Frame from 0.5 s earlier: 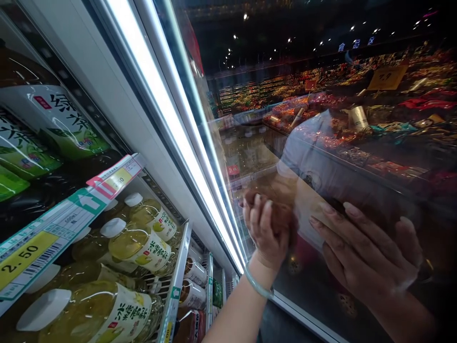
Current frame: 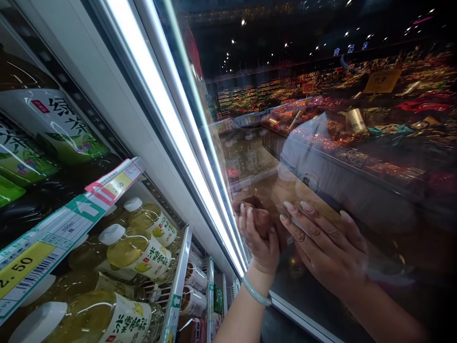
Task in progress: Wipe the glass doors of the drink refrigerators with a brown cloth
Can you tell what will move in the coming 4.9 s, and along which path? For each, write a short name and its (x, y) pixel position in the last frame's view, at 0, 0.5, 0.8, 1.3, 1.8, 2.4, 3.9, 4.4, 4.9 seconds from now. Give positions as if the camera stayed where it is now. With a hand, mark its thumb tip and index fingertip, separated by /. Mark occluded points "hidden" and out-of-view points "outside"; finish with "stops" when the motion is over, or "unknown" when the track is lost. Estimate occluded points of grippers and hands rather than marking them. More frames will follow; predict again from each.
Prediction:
brown cloth: (260, 221) (262, 228) (252, 209) (257, 210) (259, 204) (254, 200) (261, 195) (276, 195) (287, 199)
glass refrigerator door: (325, 157) (321, 156) (317, 159) (317, 165) (315, 161) (296, 141) (296, 160) (289, 167) (301, 169)
left hand: (267, 224)/(249, 208) (265, 228)/(250, 211) (259, 215)/(245, 197) (264, 215)/(251, 199) (266, 209)/(256, 194) (262, 201)/(265, 193) (268, 198)/(259, 188) (279, 202)/(274, 191) (289, 204)/(287, 195)
right hand: (292, 232)/(282, 216) (290, 236)/(279, 220) (290, 234)/(280, 218) (292, 224)/(281, 214) (291, 202)/(283, 194) (274, 196)/(266, 187) (290, 194)/(282, 185) (285, 195)/(282, 186) (294, 198)/(291, 188)

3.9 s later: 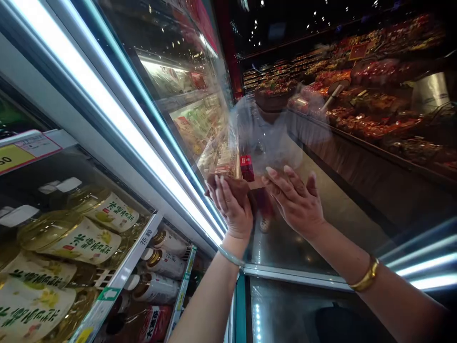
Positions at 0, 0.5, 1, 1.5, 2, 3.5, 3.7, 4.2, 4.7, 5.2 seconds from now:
brown cloth: (230, 190) (252, 192) (268, 198) (330, 198) (339, 191) (353, 210) (336, 212) (334, 204) (360, 201) (391, 206)
glass refrigerator door: (286, 143) (276, 154) (295, 157) (344, 154) (345, 155) (371, 217) (362, 215) (343, 210) (344, 209) (338, 210)
left hand: (243, 194)/(224, 180) (259, 200)/(246, 185) (273, 204)/(264, 193) (327, 202)/(331, 185) (341, 204)/(347, 188) (352, 211)/(365, 205) (343, 209)/(367, 203) (338, 204)/(352, 195) (359, 203)/(376, 194) (403, 208)/(429, 197)
right hand: (275, 191)/(261, 179) (271, 193)/(262, 180) (282, 198)/(274, 184) (335, 200)/(324, 188) (343, 196)/(341, 182) (354, 206)/(364, 208) (348, 206)/(360, 206) (357, 204)/(363, 199) (376, 202)/(383, 189) (395, 201)/(406, 191)

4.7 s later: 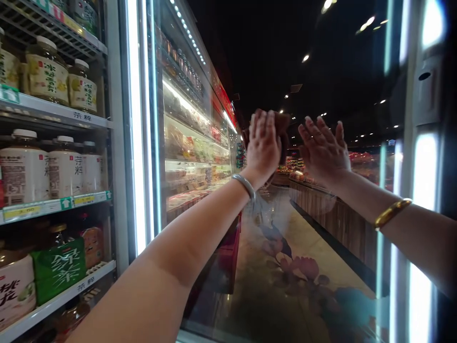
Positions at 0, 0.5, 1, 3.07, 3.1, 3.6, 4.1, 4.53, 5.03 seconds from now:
brown cloth: (271, 133) (315, 153) (323, 157) (319, 183) (319, 183) (336, 188) (348, 181) (346, 194) (319, 189)
glass refrigerator door: (271, 162) (268, 169) (272, 171) (256, 153) (254, 152) (247, 155) (259, 154) (259, 161) (255, 161)
left hand: (272, 137)/(274, 113) (321, 146)/(338, 128) (332, 154)/(350, 136) (330, 191)/(345, 173) (330, 193)/(345, 175) (342, 199)/(357, 179) (363, 192)/(379, 171) (349, 197)/(377, 181) (328, 200)/(345, 180)
right hand: (298, 148)/(295, 128) (324, 155)/(321, 133) (343, 159)/(341, 137) (345, 199)/(351, 177) (343, 194)/(349, 171) (392, 177)/(431, 151) (370, 189)/(372, 164) (354, 193)/(361, 168) (349, 198)/(363, 175)

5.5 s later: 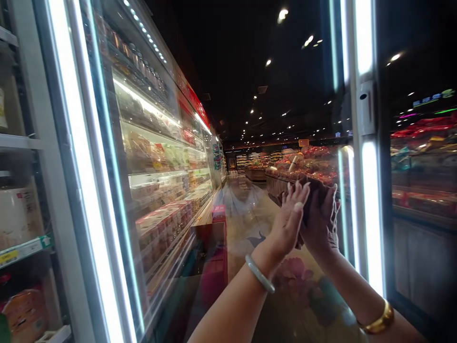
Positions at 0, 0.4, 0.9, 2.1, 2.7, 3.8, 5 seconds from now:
brown cloth: (311, 202) (296, 208) (299, 237) hidden (236, 249) (220, 215) (201, 234)
glass refrigerator door: (236, 176) (228, 176) (235, 194) (235, 217) (230, 208) (203, 228) (199, 224)
left hand: (296, 207)/(303, 186) (281, 217)/(276, 193) (265, 234)/(263, 212) (248, 249)/(247, 223) (219, 251)/(217, 224) (196, 251)/(192, 224) (182, 250)/(175, 227)

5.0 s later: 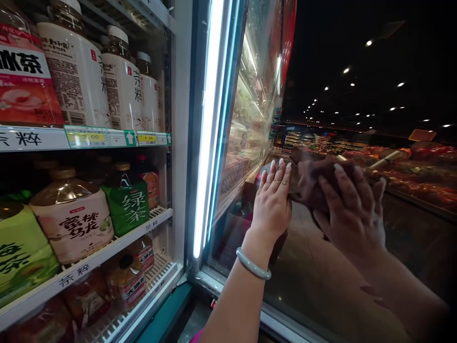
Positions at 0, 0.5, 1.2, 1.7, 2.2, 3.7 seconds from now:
brown cloth: (321, 184) (324, 163) (266, 185) (257, 184) (250, 190) (413, 260)
glass refrigerator door: (328, 171) (313, 178) (298, 167) (298, 170) (287, 182) (346, 211)
left hand: (284, 192)/(292, 163) (277, 185)/(274, 162) (256, 181)/(250, 158) (240, 178)/(232, 158) (240, 184)/(230, 164) (360, 260)/(352, 228)
right hand: (307, 202)/(314, 178) (302, 189)/(307, 165) (271, 207)/(258, 193) (253, 201)/(237, 192) (249, 209)/(233, 201) (379, 278)/(384, 263)

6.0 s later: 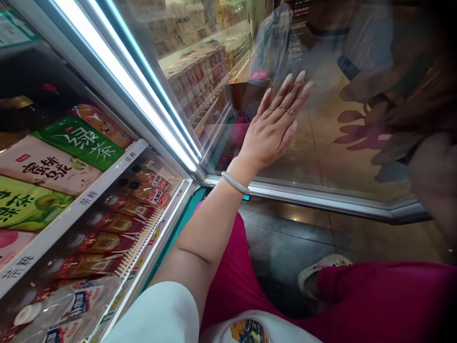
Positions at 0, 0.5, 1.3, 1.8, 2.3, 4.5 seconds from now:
brown cloth: hidden hidden (387, 113) (435, 111) (380, 94) hidden
glass refrigerator door: (293, 95) (287, 96) outside outside (295, 71) (295, 71)
left hand: (292, 120)/(312, 90) (281, 121)/(299, 88) (348, 129)/(374, 90) (372, 139)/(412, 97) (353, 133)/(363, 79) unknown

